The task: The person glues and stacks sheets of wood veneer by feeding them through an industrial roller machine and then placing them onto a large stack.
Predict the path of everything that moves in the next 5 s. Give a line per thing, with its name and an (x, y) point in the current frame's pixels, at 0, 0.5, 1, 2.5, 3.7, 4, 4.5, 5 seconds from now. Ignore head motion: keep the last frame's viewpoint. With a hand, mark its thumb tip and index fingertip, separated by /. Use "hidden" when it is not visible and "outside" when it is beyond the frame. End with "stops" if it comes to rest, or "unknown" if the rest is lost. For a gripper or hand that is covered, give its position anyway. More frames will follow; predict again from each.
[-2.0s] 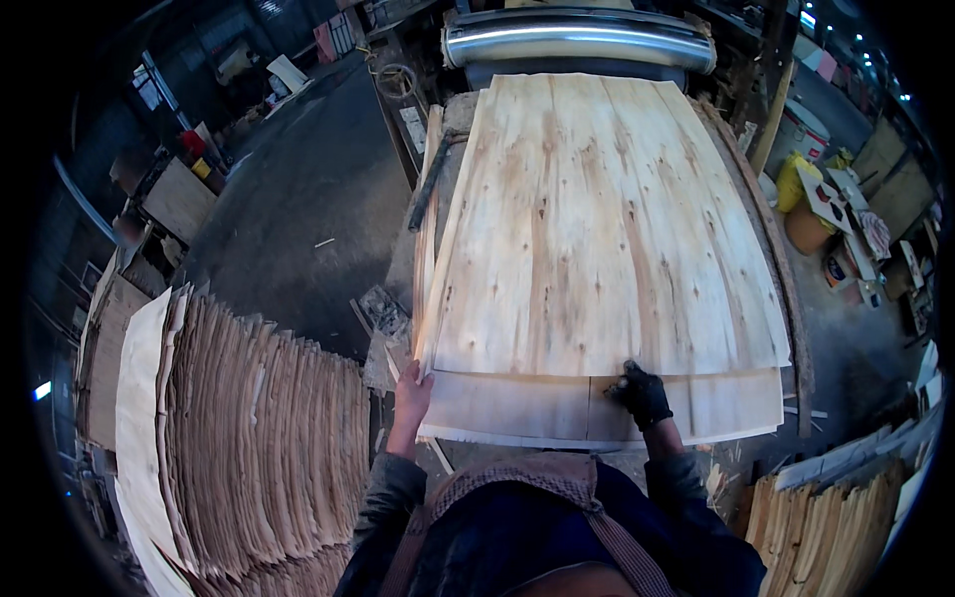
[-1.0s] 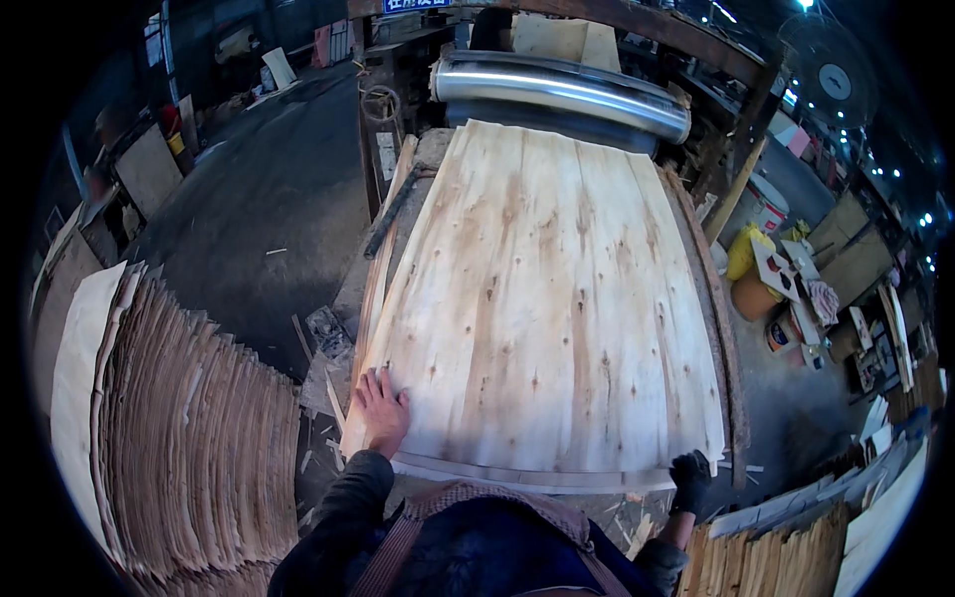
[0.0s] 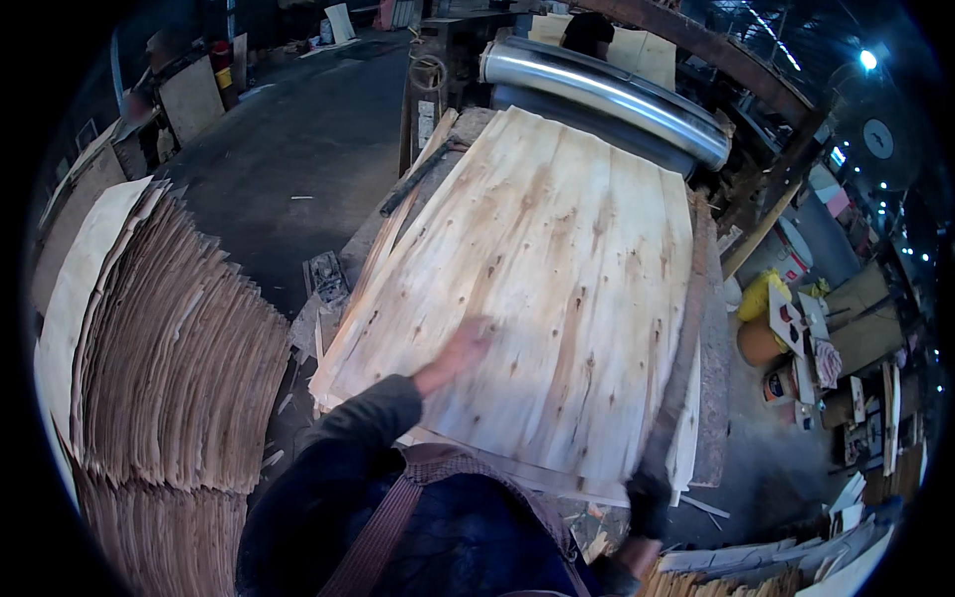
long wooden stick: (688, 343) (652, 357) (683, 319) (669, 167) (690, 262) (696, 331) (720, 358) (713, 348)
left hand: (492, 340)/(485, 321) (640, 425)/(643, 436) (633, 434)/(641, 421) unknown
right hand: (632, 481)/(639, 472) (566, 548)/(571, 538) (555, 536)/(556, 527) (644, 266)/(643, 260) (639, 470)/(625, 453) (628, 529)/(622, 518) (716, 497)/(703, 490) (709, 524)/(696, 520)

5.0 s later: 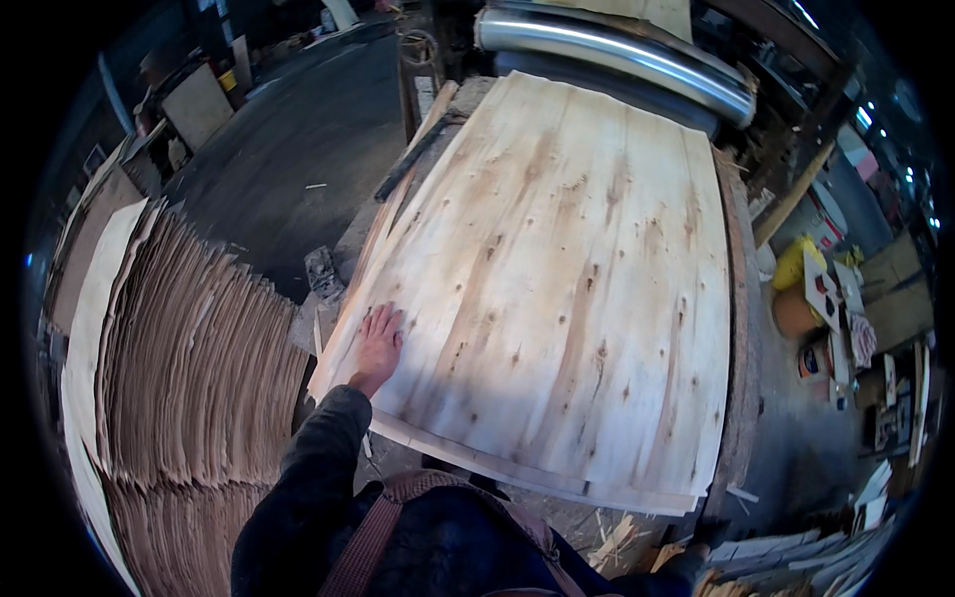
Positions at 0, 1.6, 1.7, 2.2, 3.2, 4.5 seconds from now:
bundle of pale veneer sheets: hidden (73, 382) (73, 382) (70, 390) (74, 377) (106, 434)
left hand: (397, 335)/(397, 313) (145, 491)/(124, 483) (131, 471)/(108, 462) (108, 435)/(90, 417) (105, 434)/(94, 417) (179, 542)/(164, 544)
right hand: (732, 518)/(720, 512) (280, 398)/(275, 393) (287, 392)/(283, 391) (169, 409)/(167, 410) (105, 363)/(109, 353) (188, 374)/(184, 363)

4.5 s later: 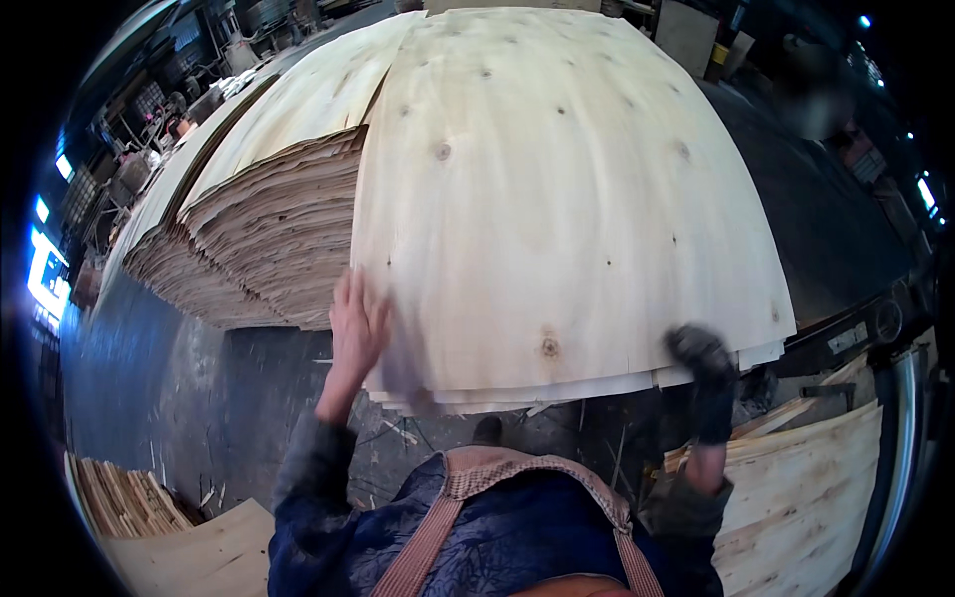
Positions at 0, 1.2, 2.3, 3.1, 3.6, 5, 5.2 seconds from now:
bundle of pale veneer sheets: (560, 201) (553, 144) (756, 291) (798, 547) (788, 583) (776, 589) (774, 588)
left hand: (385, 306)/(362, 275) (359, 200)/(375, 209) (398, 199)/(428, 202) (689, 323)/(697, 339) (802, 435)/(790, 441) (710, 468)/(727, 439) (713, 469)/(728, 435)
right hand: (701, 352)/(696, 326) (755, 238)/(764, 232) (869, 388)/(880, 386) unknown

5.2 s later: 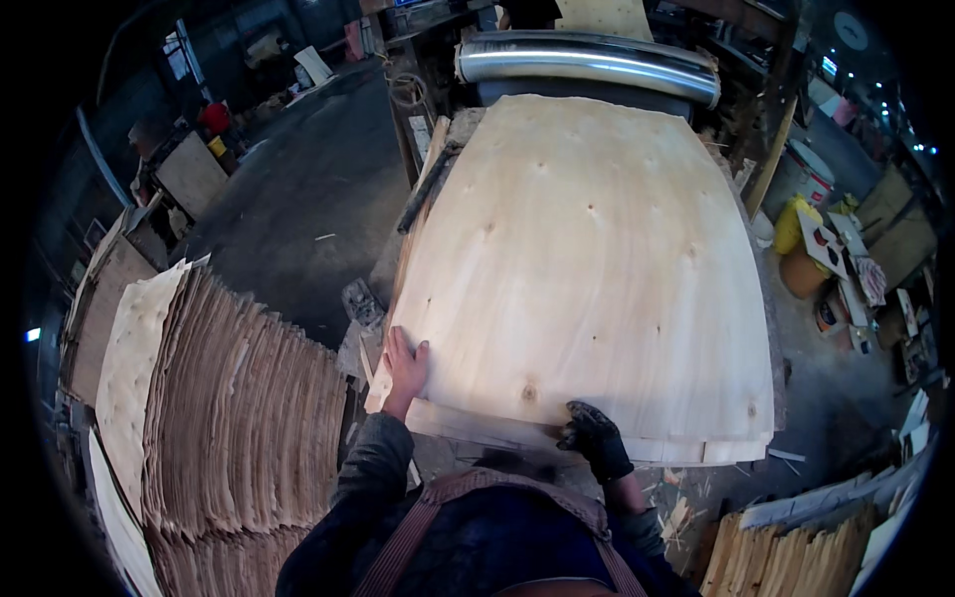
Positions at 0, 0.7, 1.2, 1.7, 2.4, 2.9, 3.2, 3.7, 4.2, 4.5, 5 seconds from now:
bundle of pale veneer sheets: (582, 261) (557, 280) hidden hidden hidden hidden hidden hidden hidden hidden hidden
pale veneer sheet with round knots: hidden hidden (534, 233) (566, 180) (583, 128) (552, 97) (552, 97) hidden hidden hidden hidden
pale veneer sheet with small knots: hidden hidden hidden (548, 366) (548, 366) (558, 249) (522, 239) (564, 181) (557, 117) (525, 94) (525, 94)
pale veneer sheet with small knots and cracks: hidden hidden hidden hidden hidden hidden hidden (543, 358) (543, 358) (551, 252) (529, 233)
left hand: (425, 346)/(396, 326) (397, 337)/(407, 317) (376, 324)/(379, 299) (407, 352)/(395, 328) (408, 362)/(385, 338) (387, 344)/(386, 325) (366, 317)/(367, 300) (402, 345)/(392, 325) (394, 353)/(384, 340) (374, 341)/(380, 326) (364, 328)/(364, 305)
right hand: (578, 418)/(572, 406) (591, 414)/(579, 425) (582, 418)/(574, 420) (591, 312)/(587, 310) (573, 240)/(561, 231) (535, 399)/(527, 390) (581, 415)/(565, 424) (612, 303)/(602, 299) (575, 244)/(562, 238) (543, 365)/(532, 353) (588, 407)/(584, 415)

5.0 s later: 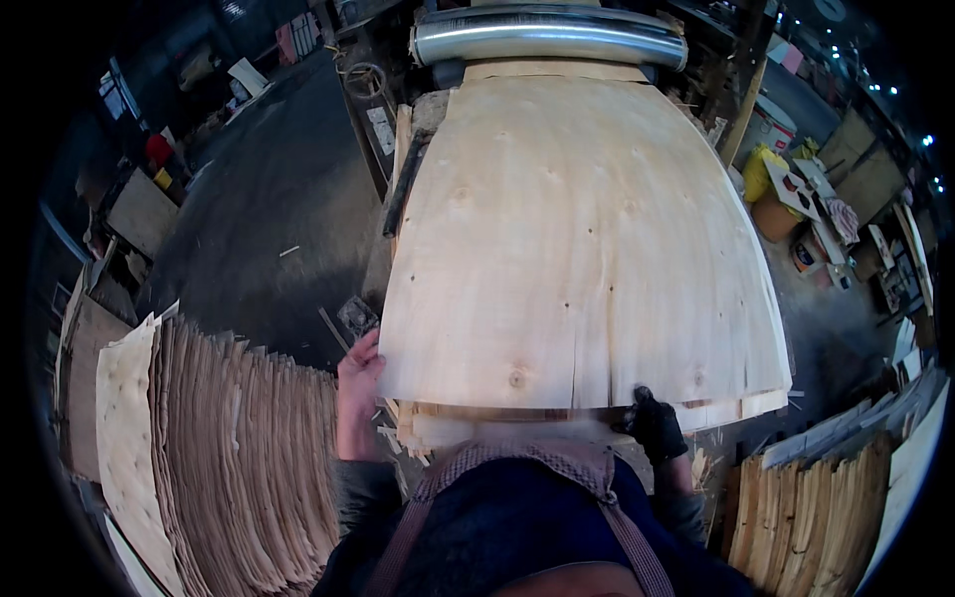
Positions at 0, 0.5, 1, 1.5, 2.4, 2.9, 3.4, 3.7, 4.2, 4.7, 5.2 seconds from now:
pale veneer sheet with small knots and cracks: (575, 231) (601, 149) (572, 82) (572, 82) hidden hidden hidden hidden hidden hidden hidden
veneer sheet with reddish streaks: hidden (580, 336) (588, 252) (579, 241) (580, 97) (580, 97) hidden hidden hidden hidden hidden
whitish veneer sheet with a split: hidden hidden hidden hidden (577, 290) (570, 251) (586, 218) (592, 170) (582, 113) (582, 113) hidden
whitish veneer sheet with tan streak: hidden hidden hidden hidden hidden hidden hidden (586, 353) (586, 353) (576, 251) (589, 202)
left hand: (384, 360)/(377, 333) (442, 385)/(410, 360) (419, 379)/(415, 354) (395, 364)/(391, 330) (431, 389)/(407, 371) (402, 381)/(402, 349) (405, 361)/(395, 336) (444, 387)/(418, 364) (434, 381)/(417, 361) (386, 354)/(387, 335) (429, 376)/(409, 359)
right hand: (634, 393)/(630, 401) (625, 242)/(613, 240) (590, 340)/(574, 326) (630, 409)/(628, 407) (598, 243)/(584, 237) (620, 406)/(600, 418) (643, 366)/(629, 373) (626, 258)/(614, 268) (586, 290)/(570, 285) (621, 423)/(609, 435) (627, 318)/(612, 331)

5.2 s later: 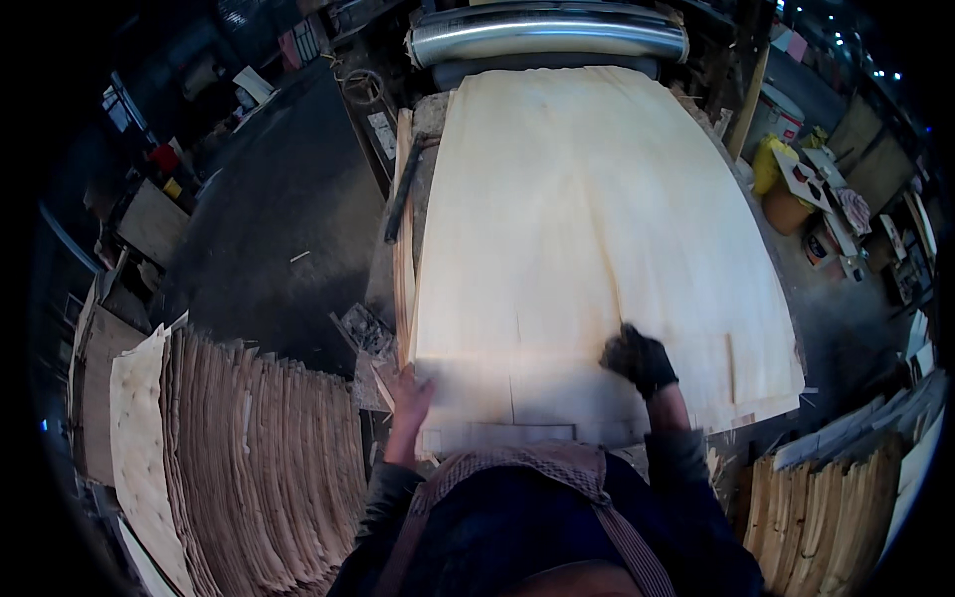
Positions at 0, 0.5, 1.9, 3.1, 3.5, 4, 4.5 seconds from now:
whitish veneer sheet with tan streak: (589, 201) (571, 137) hidden hidden hidden hidden hidden
plain whitish veneer sheet: (575, 391) (575, 391) (575, 162) (527, 69) hidden hidden hidden
veneer sheet with dark knots: hidden hidden (582, 350) (560, 259) (577, 187) (568, 95) (568, 95)
veneer sheet with long crack and brown stripe: hidden hidden hidden hidden (590, 375) (590, 375) (580, 255)
left hand: (432, 381)/(412, 364) (438, 385)/(407, 369) (444, 396)/(425, 371) (435, 385)/(429, 360) (443, 376)/(419, 353) (441, 387)/(409, 367) (409, 378)/(410, 353)
right hand: (629, 321)/(613, 336) (602, 232)/(589, 230) (611, 258)/(605, 261) (643, 431)/(634, 439) (624, 306)/(614, 312) (589, 255)/(577, 252) (611, 405)/(593, 402)

